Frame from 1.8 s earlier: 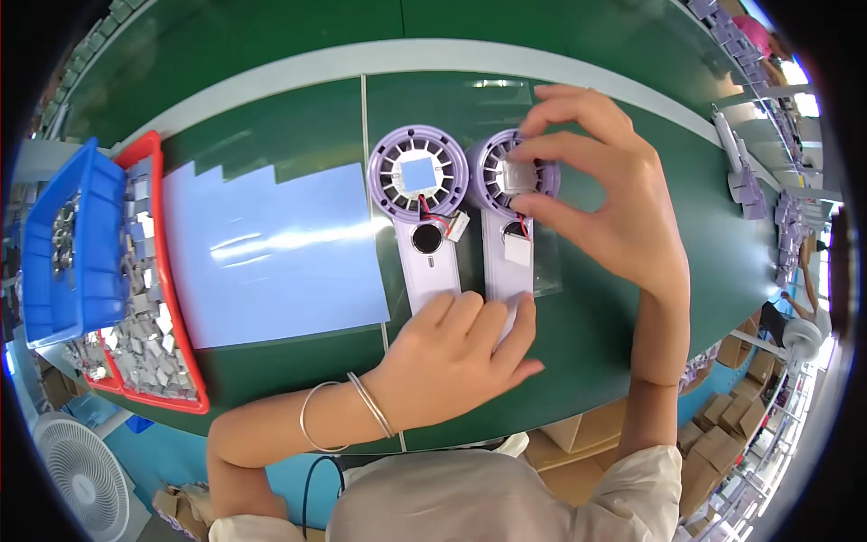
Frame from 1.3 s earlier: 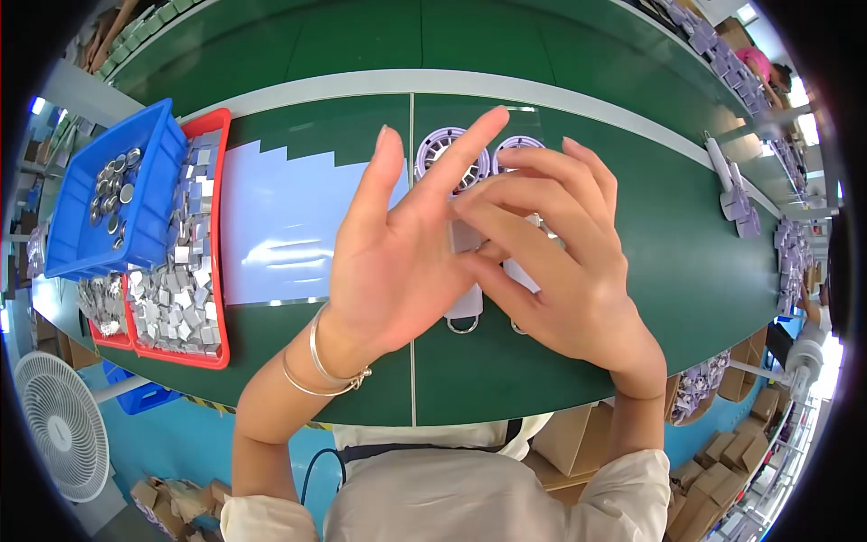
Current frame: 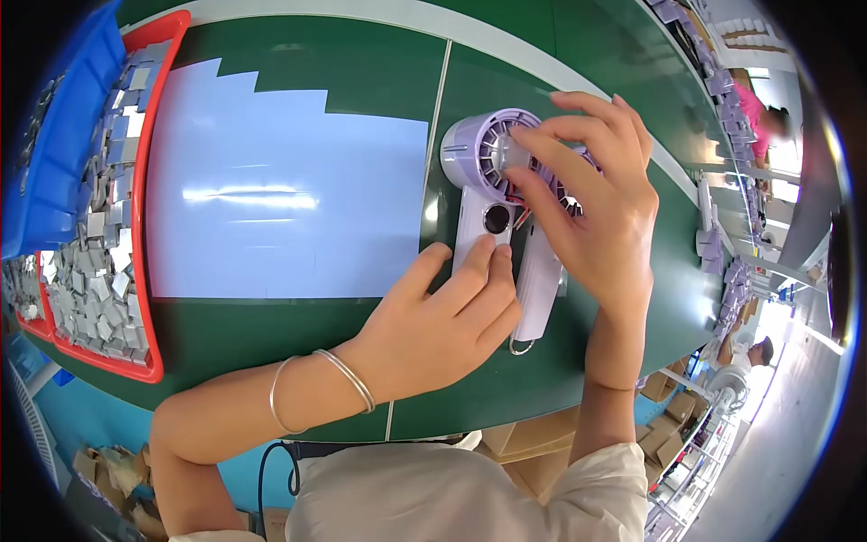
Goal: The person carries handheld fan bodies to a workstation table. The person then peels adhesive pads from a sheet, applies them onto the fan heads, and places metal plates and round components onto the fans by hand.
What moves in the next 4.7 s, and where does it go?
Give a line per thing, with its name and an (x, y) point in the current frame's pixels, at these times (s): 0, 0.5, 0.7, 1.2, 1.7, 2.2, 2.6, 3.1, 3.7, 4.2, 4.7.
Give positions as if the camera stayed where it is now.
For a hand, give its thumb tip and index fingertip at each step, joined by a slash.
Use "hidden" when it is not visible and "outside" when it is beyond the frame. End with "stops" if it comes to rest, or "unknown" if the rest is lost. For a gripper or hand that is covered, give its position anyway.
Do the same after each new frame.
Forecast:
square metal plate: (541, 150) (522, 152) (514, 153) (509, 151) (522, 144) stops
blue adhesive pad: hidden hidden hidden hidden hidden hidden hidden (646, 156) (586, 194) (577, 188) (578, 187)
left hand: (485, 297)/(488, 286) (485, 294)/(483, 289) (488, 294)/(486, 292) (491, 310)/(492, 285) (491, 410)/(515, 371) (484, 439)/(477, 425) (494, 444)/(482, 422) (496, 402)/(525, 381) (514, 335)/(540, 305) unknown

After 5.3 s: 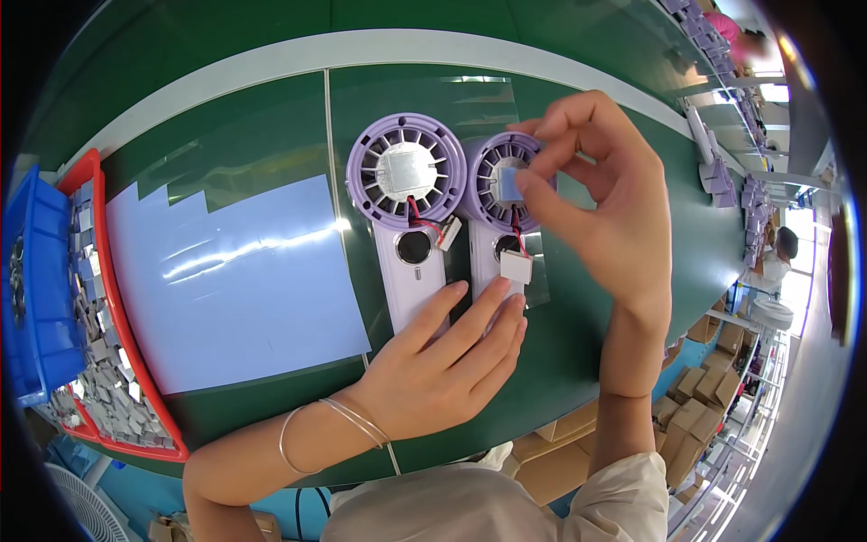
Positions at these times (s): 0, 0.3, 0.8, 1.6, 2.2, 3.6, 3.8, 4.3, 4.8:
blue adhesive pad: hidden hidden hidden hidden hidden (137, 246) (487, 128) (404, 189) (413, 178)
left hand: (493, 356)/(507, 328) (493, 356)/(509, 326) (493, 360)/(504, 327) (494, 364)/(517, 332) (498, 365)/(526, 322) (493, 368)/(506, 331) (494, 366)/(513, 327) (495, 358)/(506, 326) (494, 358)/(504, 327)
right hand: (526, 183)/(540, 136) (534, 182)/(546, 141) (530, 66)/(525, 48) (173, 221)/(167, 193) (178, 209)/(182, 177) (129, 242)/(115, 198) (487, 123)/(517, 68) (420, 182)/(440, 143) (429, 165)/(451, 123)

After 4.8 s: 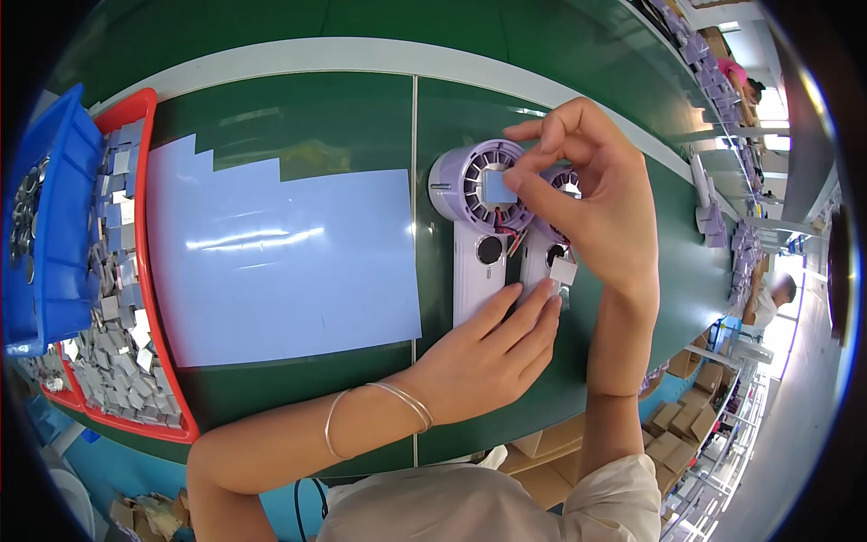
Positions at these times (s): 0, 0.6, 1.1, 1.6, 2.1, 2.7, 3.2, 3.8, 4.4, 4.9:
white square wired chip: (562, 270) (562, 270) (562, 270) (562, 271) (562, 221) (545, 258) (568, 225) (580, 209) (570, 200) (569, 203)
right hand: (514, 179)/(541, 150) (513, 179)/(546, 152) (517, 185)/(539, 162) (575, 291)/(572, 272) (583, 227)/(597, 213) (562, 276)/(559, 255) (570, 237)/(582, 229) (572, 222)/(589, 199) (568, 215)/(582, 190) (558, 198)/(587, 225)

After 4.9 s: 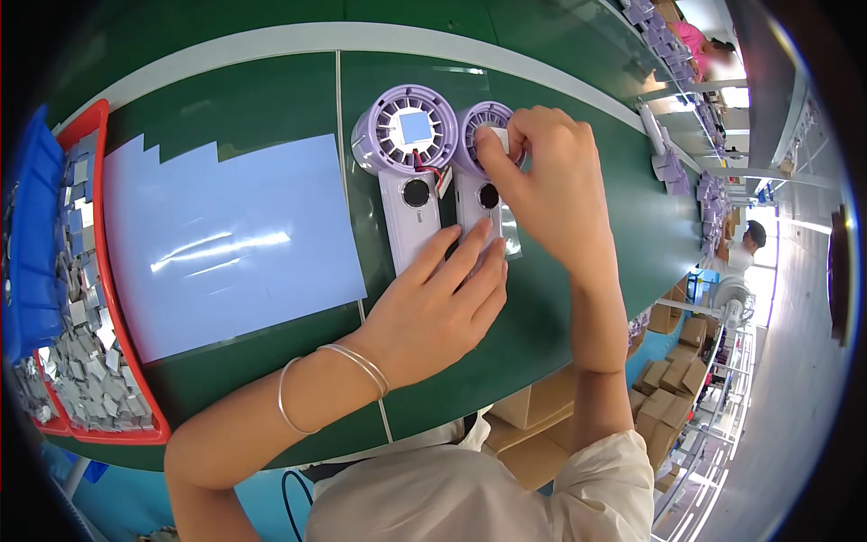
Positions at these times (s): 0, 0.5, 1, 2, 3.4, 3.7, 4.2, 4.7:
white square wired chip: (497, 141) (496, 141) (514, 153) stops
white square wired chip: (444, 182) (444, 182) (461, 178) (449, 162) hidden hidden (436, 147) (427, 122)
right hand: (484, 137)/(520, 161) (483, 151)/(520, 165) (454, 198)/(459, 164) (453, 184)/(427, 153) (449, 180)/(421, 167) (454, 190)/(416, 168) (436, 160)/(414, 130) (429, 141)/(420, 104)

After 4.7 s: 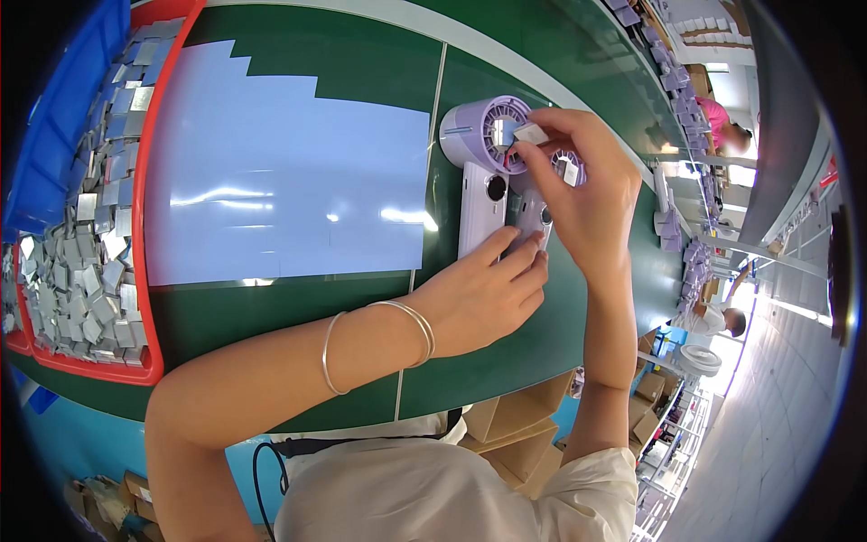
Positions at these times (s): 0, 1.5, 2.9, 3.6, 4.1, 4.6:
blue adhesive pad: hidden hidden hidden (605, 128) (555, 182) (562, 177)
right hand: (524, 149)/(533, 118) (507, 130)/(539, 155) (322, 100)/(329, 79) (625, 136)/(632, 123) (571, 180)/(591, 172) (575, 172)/(594, 167)

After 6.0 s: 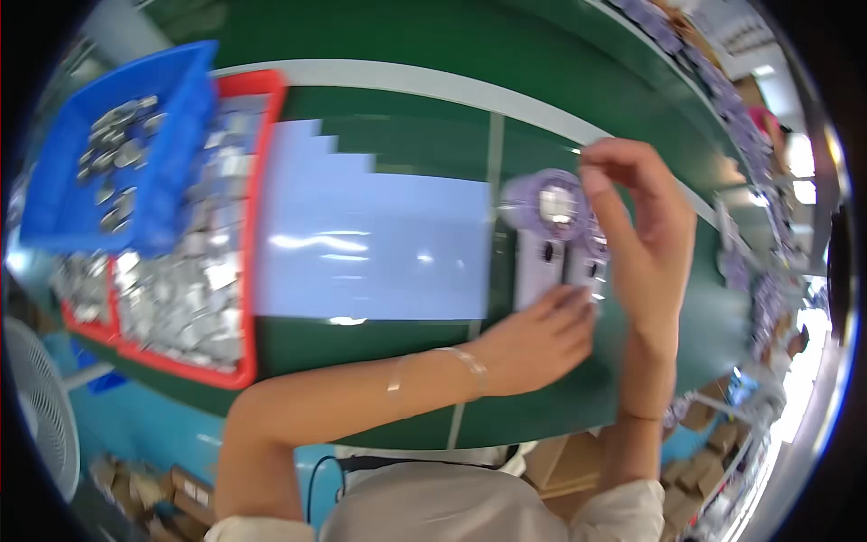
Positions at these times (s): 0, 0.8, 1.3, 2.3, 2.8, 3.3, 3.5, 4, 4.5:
blue adhesive pad: hidden hidden hidden (557, 202) (561, 200) (563, 200) (564, 201) (567, 200) (580, 210)
left hand: (559, 362)/(578, 333) (573, 348)/(600, 319) (575, 354)/(595, 331) (563, 349)/(575, 327) (563, 348)/(576, 326) (564, 348)/(576, 326) (564, 348)/(576, 326) (565, 350)/(576, 329) (572, 359)/(614, 353)
right hand: (588, 181)/(590, 155) (366, 188)/(377, 158) (364, 170)/(365, 165) (564, 205)/(577, 183) (571, 204)/(583, 183) (573, 203)/(585, 184) (573, 203)/(585, 184) (578, 202)/(588, 184) (704, 183)/(705, 169)

